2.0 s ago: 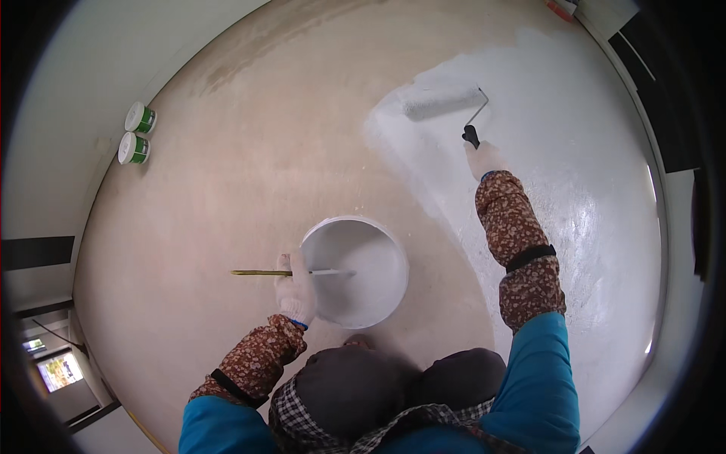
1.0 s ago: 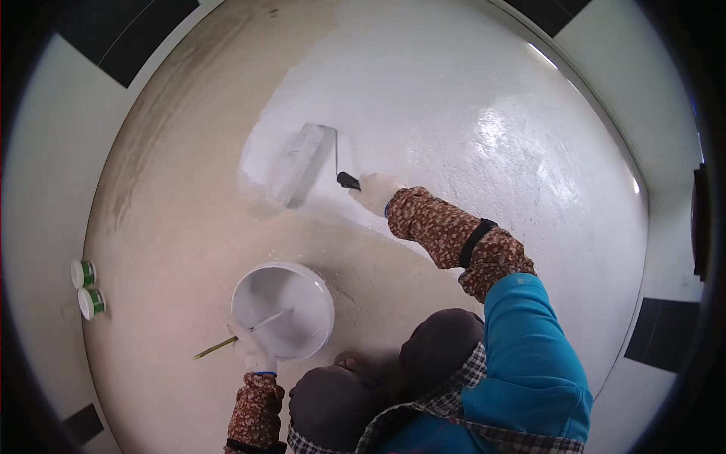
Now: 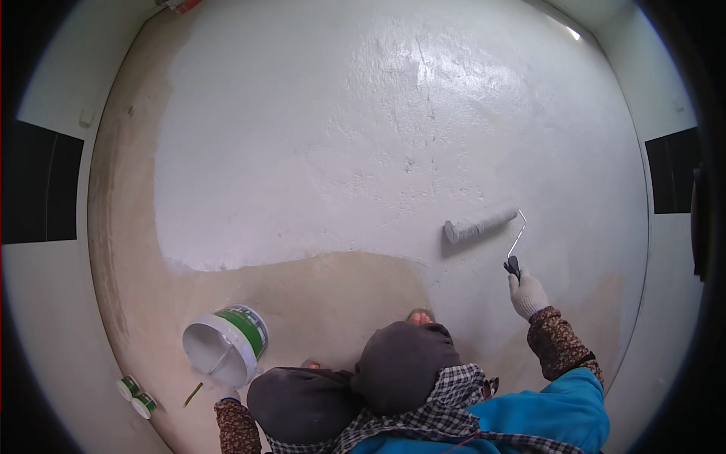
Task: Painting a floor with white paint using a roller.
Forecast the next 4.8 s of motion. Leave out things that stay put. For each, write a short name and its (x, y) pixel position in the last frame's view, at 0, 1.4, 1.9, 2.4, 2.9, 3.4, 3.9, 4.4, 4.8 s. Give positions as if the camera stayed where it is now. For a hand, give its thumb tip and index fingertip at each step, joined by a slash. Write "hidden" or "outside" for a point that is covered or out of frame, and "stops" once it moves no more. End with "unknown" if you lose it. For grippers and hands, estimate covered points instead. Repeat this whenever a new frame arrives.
paint roller with black handle: (488, 226) (458, 169) (454, 176) (453, 176) (463, 182) (476, 172) (409, 114) (389, 154) (338, 107)
open white paint bucket with green label: (226, 346) (229, 349) (231, 351) (231, 350) (232, 349) (235, 351) (237, 352) stops
paint-coated stirring stick: (209, 377) (212, 379) (212, 379) (213, 379) (214, 379) (216, 379) (219, 379) stops
right hand: (512, 277)/(521, 280) (486, 221)/(497, 223) (488, 227)/(499, 226) (490, 224)/(501, 223) (494, 235)/(505, 235) (498, 222)/(509, 225) (423, 165)/(434, 170) (423, 209)/(437, 209) (366, 153)/(377, 157)

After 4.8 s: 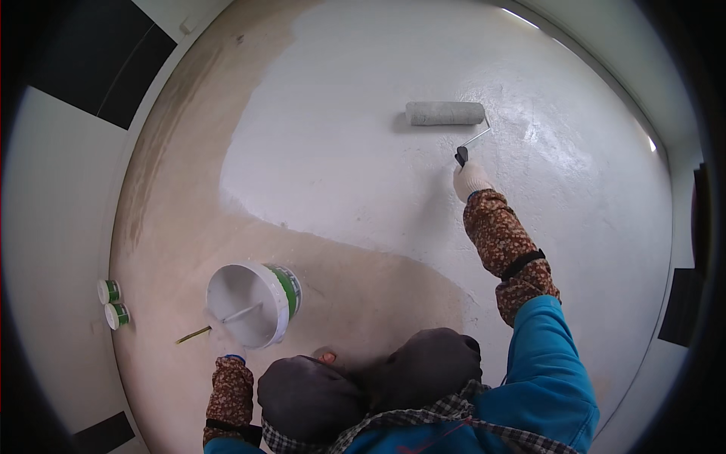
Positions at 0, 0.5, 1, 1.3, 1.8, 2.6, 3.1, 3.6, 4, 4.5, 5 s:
paint roller with black handle: (451, 116) (438, 124) (450, 181) (405, 118) (425, 218) (370, 176) (480, 250) (412, 199) (304, 154) (325, 149) (357, 164)
open white paint bucket with green label: (253, 304) (253, 304) (255, 303) (256, 299) (258, 300) (257, 299) (258, 301) (260, 303) (265, 304) stops
paint-coated stirring stick: (219, 323) (219, 324) (221, 322) (221, 320) (224, 321) (223, 320) (224, 322) (224, 325) (229, 327) stops
left hand: (205, 309)/(222, 308) (205, 310)/(224, 307) (207, 307)/(227, 307) (211, 307)/(229, 310) (211, 307)/(232, 310) (211, 305)/(231, 308) (210, 308)/(228, 307) (210, 312)/(236, 318) (218, 313)/(237, 320) (220, 317)/(237, 319) (223, 316)/(236, 320)
right hand: (460, 168)/(466, 175) (456, 176)/(466, 179) (488, 235)/(498, 234) (422, 165)/(433, 169) (476, 264)/(488, 259) (422, 223)/(434, 220) (526, 294)/(537, 290) (470, 235)/(482, 229) (353, 178)/(367, 174) (378, 174)/(391, 170) (413, 191)/(427, 187)

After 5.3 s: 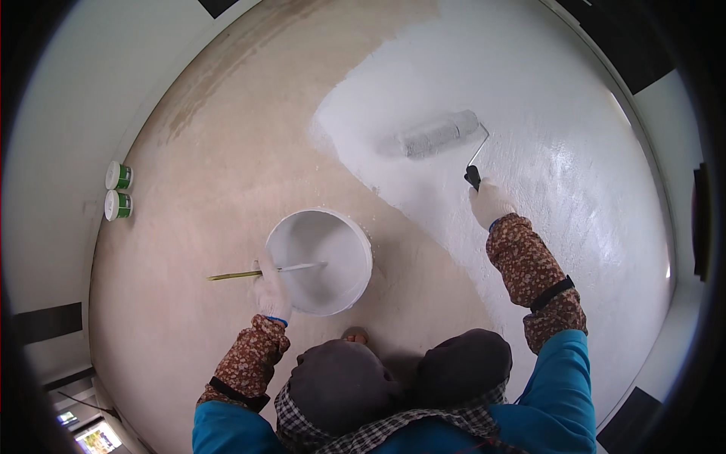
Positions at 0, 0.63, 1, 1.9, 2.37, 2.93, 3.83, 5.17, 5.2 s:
paint roller with black handle: (446, 135) (415, 68) (388, 74) (524, 299) (521, 369) (614, 291) (594, 262) (588, 250) (582, 250)
left hand: (262, 255)/(277, 263) (270, 260)/(277, 267) (279, 261)/(285, 273) unknown
right hand: (476, 191)/(486, 194) (421, 107)/(431, 115) (402, 120)/(410, 126) (528, 352)/(532, 353) (493, 403)/(491, 410) (593, 289)/(592, 291) (570, 305)/(576, 298) (563, 279)/(566, 278) (554, 283)/(557, 281)

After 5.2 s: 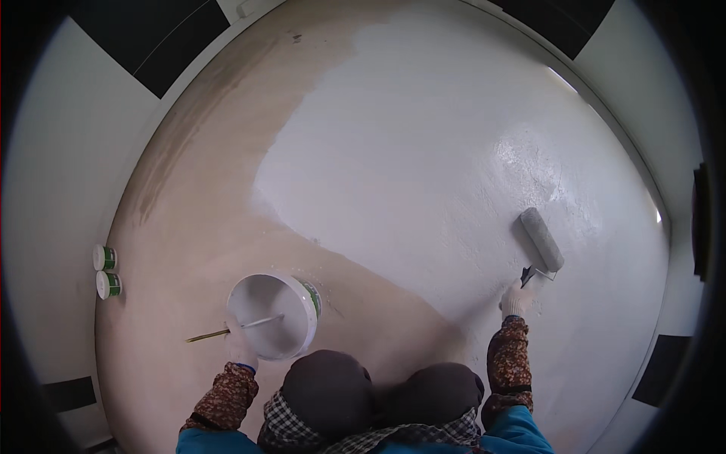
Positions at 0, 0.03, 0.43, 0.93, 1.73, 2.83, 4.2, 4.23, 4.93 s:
paint roller with black handle: (541, 242) (533, 244) (461, 243) (436, 79) (405, 55) (412, 76) (360, 69) (359, 71) (354, 99)
open white paint bucket with green label: (273, 316) (275, 315) (290, 321) (285, 336) (282, 339) (286, 340) (290, 337) (291, 337) (289, 331)
paint-coated stirring stick: (235, 329) (237, 329) (252, 336) (246, 352) (242, 355) (246, 356) (252, 353) stops
left hand: (227, 313)/(244, 315) (230, 314)/(247, 316) (256, 321)/(249, 322) (240, 335)/(242, 334) (237, 337)/(243, 338) (239, 340)/(245, 340) (247, 338)/(250, 339) (248, 338)/(251, 339) (249, 331)/(254, 334)
right hand: (520, 278)/(524, 275) (510, 285)/(515, 282) (459, 310)/(468, 300) (442, 115)/(444, 117) (413, 84)/(419, 86) (445, 109)/(451, 105) (380, 105)/(388, 102) (379, 106)/(388, 103) (386, 131)/(394, 124)

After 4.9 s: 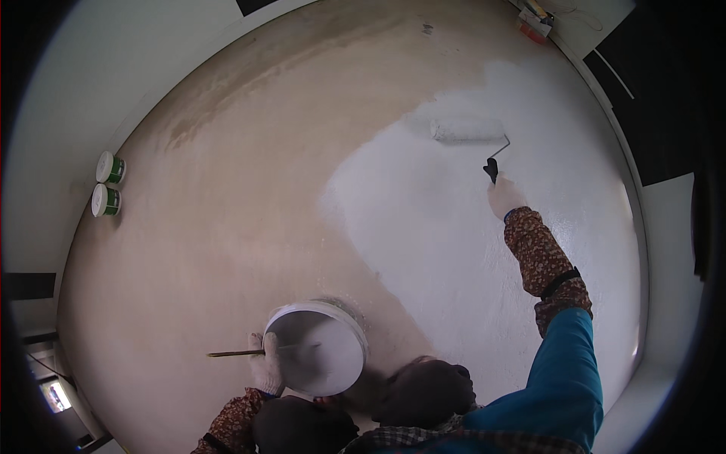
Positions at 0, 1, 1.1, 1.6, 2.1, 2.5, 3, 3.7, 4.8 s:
paint roller with black handle: (473, 134) (486, 347) (483, 368) (477, 436) outside outside outside outside outside
open white paint bucket with green label: (315, 347) (316, 335) (315, 335) (315, 333) (309, 329) (307, 330) (356, 353) (403, 361) outside
paint-coated stirring stick: (264, 351) (269, 337) (271, 337) (272, 339) (266, 338) (261, 337) (308, 349) (383, 349) outside
left hand: (270, 335)/(271, 334) (275, 334)/(275, 324) (281, 344)/(282, 328) (282, 362)/(290, 335) (280, 359)/(282, 335) (276, 363)/(279, 336) (317, 379)/(325, 350) (374, 378)/(371, 359) outside
right hand: (490, 184)/(497, 179) (489, 402)/(497, 399) (489, 420)/(496, 417) outside outside outside outside outside unknown

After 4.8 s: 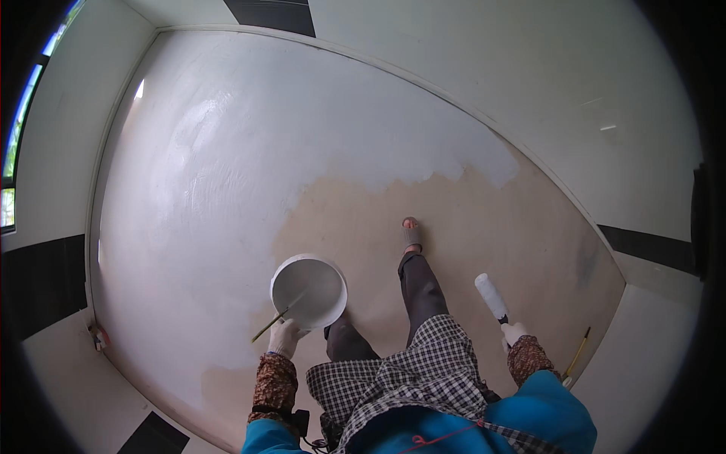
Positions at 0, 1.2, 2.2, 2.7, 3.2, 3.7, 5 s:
paint roller with black handle: (492, 299) (352, 237) (337, 213) (317, 192) (346, 228) (316, 245) (325, 265)
open white paint bucket with green label: (309, 292) (278, 356) (282, 348) (286, 348) (281, 348) stops
paint-coated stirring stick: (280, 316) (273, 380) (274, 369) (273, 369) (272, 370) (272, 365) (259, 359)
left hand: (294, 327)/(293, 314) (285, 380)/(281, 369) (274, 369)/(277, 363) (262, 366)/(268, 362) (267, 368)/(274, 362) (271, 360)/(275, 359) (263, 355)/(262, 354)
right hand: (504, 324)/(507, 331) (391, 268)/(404, 267) (374, 227)/(381, 218) (351, 208)/(356, 200) (384, 250)/(391, 249) (363, 260)/(370, 256) (366, 287)/(372, 282)

